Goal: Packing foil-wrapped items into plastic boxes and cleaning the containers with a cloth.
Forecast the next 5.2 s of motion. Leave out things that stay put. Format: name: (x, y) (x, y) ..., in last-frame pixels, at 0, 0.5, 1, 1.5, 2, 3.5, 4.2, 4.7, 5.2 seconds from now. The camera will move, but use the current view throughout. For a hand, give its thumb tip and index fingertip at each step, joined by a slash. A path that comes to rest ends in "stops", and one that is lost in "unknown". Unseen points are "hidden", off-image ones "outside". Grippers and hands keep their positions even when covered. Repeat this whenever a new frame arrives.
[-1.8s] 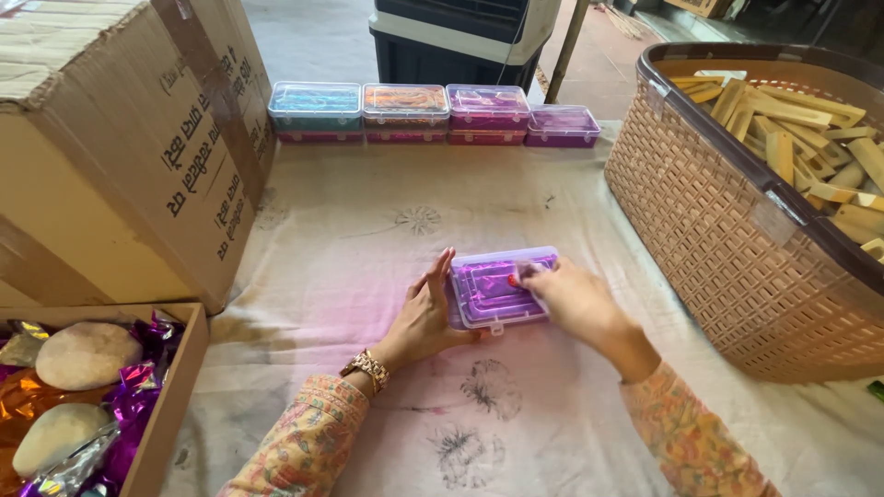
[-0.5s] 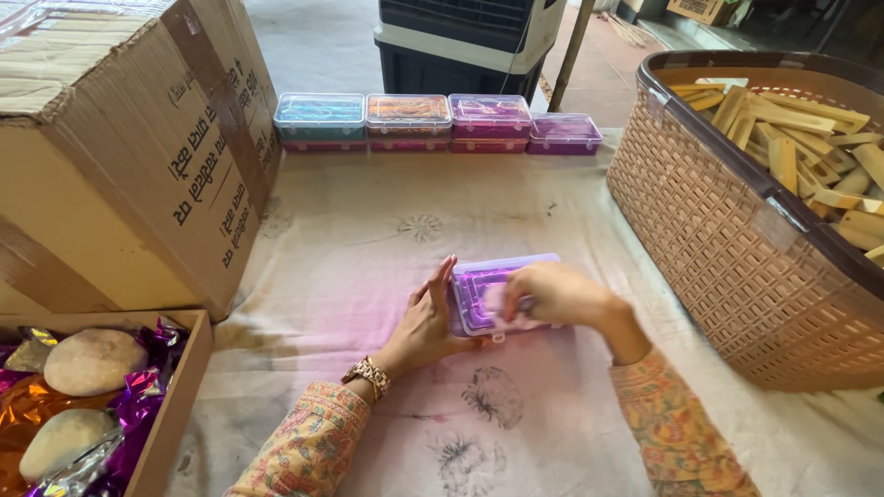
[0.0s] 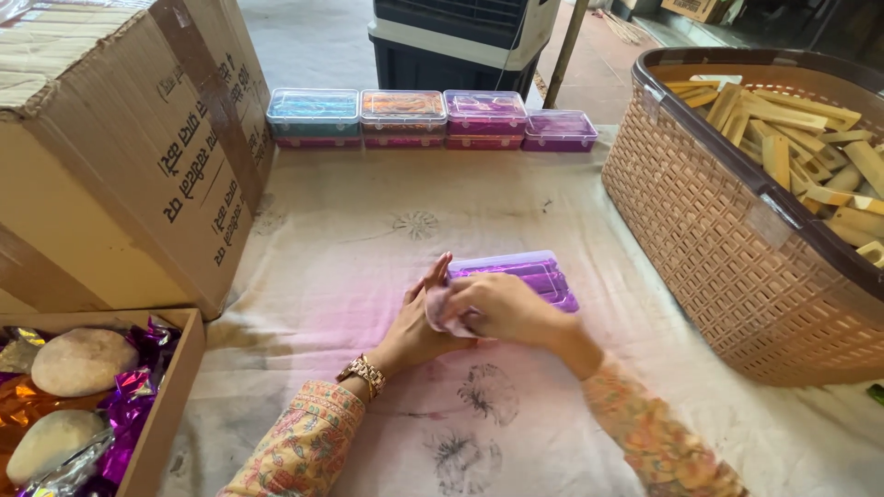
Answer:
small pale pink cloth: (447, 311) (502, 260) (538, 256) (463, 311) (488, 254) (536, 258) (465, 307) (514, 255) (476, 262)
right hand: (473, 325)/(452, 323) (504, 281)/(493, 269) (550, 267)/(540, 265) (469, 311)/(449, 298) (505, 275)/(492, 263) (548, 266)/(534, 263) (481, 310)/(463, 302) (525, 269)/(509, 263) (485, 266)/(479, 264)

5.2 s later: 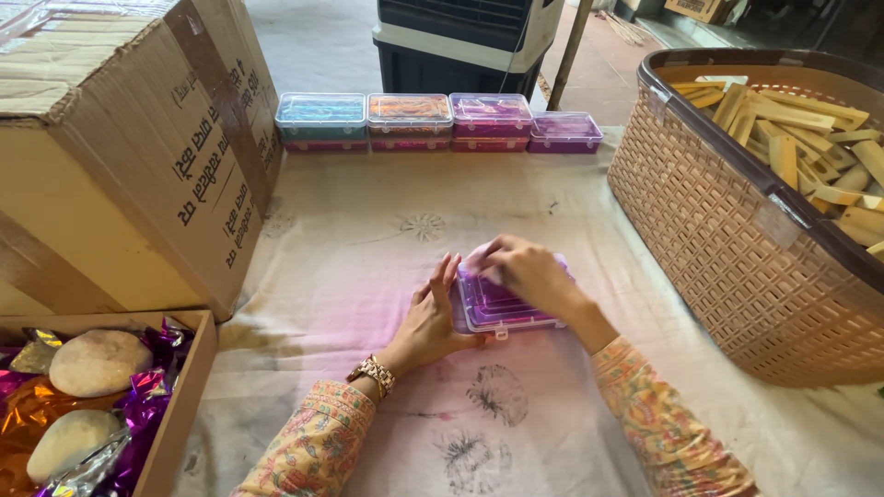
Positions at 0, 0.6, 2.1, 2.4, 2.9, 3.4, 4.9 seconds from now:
small pale pink cloth: (482, 264) (566, 306) (473, 316) (478, 273) (532, 266) (481, 321) (554, 275)
right hand: (492, 268)/(485, 266) (580, 307)/(562, 309) (489, 316)/(462, 310) (482, 278)/(476, 270) (541, 265)/(525, 268) (495, 321)/(480, 324) (564, 285)/(559, 275)

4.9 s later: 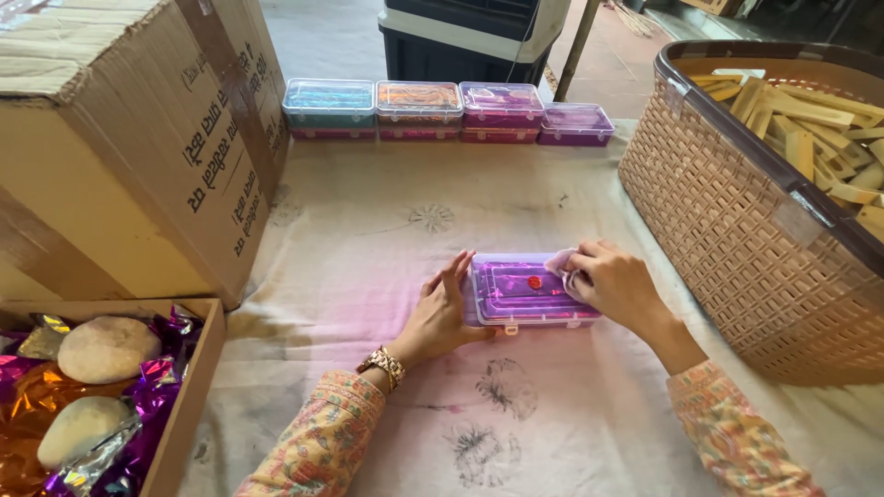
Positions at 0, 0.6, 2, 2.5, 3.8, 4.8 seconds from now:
small pale pink cloth: (564, 268) (472, 308) (553, 296) (505, 258) (497, 249) (439, 269)
left hand: (497, 336)/(460, 251) (493, 330)/(454, 254) (496, 333)/(459, 250) (494, 332)/(456, 251) (495, 330)/(457, 251) (442, 271)/(447, 263)
right hand: (574, 278)/(569, 268) (489, 324)/(477, 312) (557, 313)/(554, 302) (521, 262)/(508, 263) (510, 266)/(490, 256) (557, 289)/(545, 260)

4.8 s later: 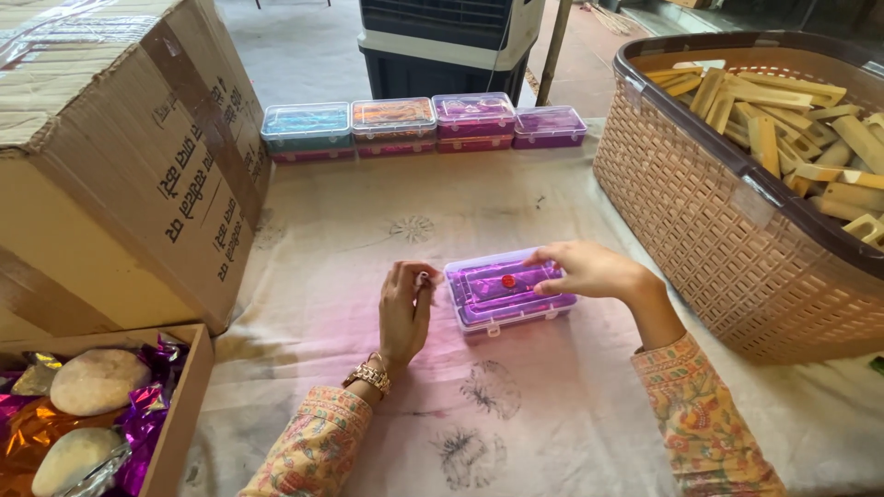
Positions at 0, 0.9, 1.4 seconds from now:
clear plastic box with purple foil contents and red dot: (508, 291) (510, 291) (495, 279)
small pale pink cloth: (424, 280) (437, 298) (435, 298)
left hand: (427, 282)/(431, 274) (451, 294)/(442, 260) (449, 293)/(437, 266)
right hand: (540, 292)/(527, 264) (505, 349)/(476, 288) (511, 312)/(482, 270)

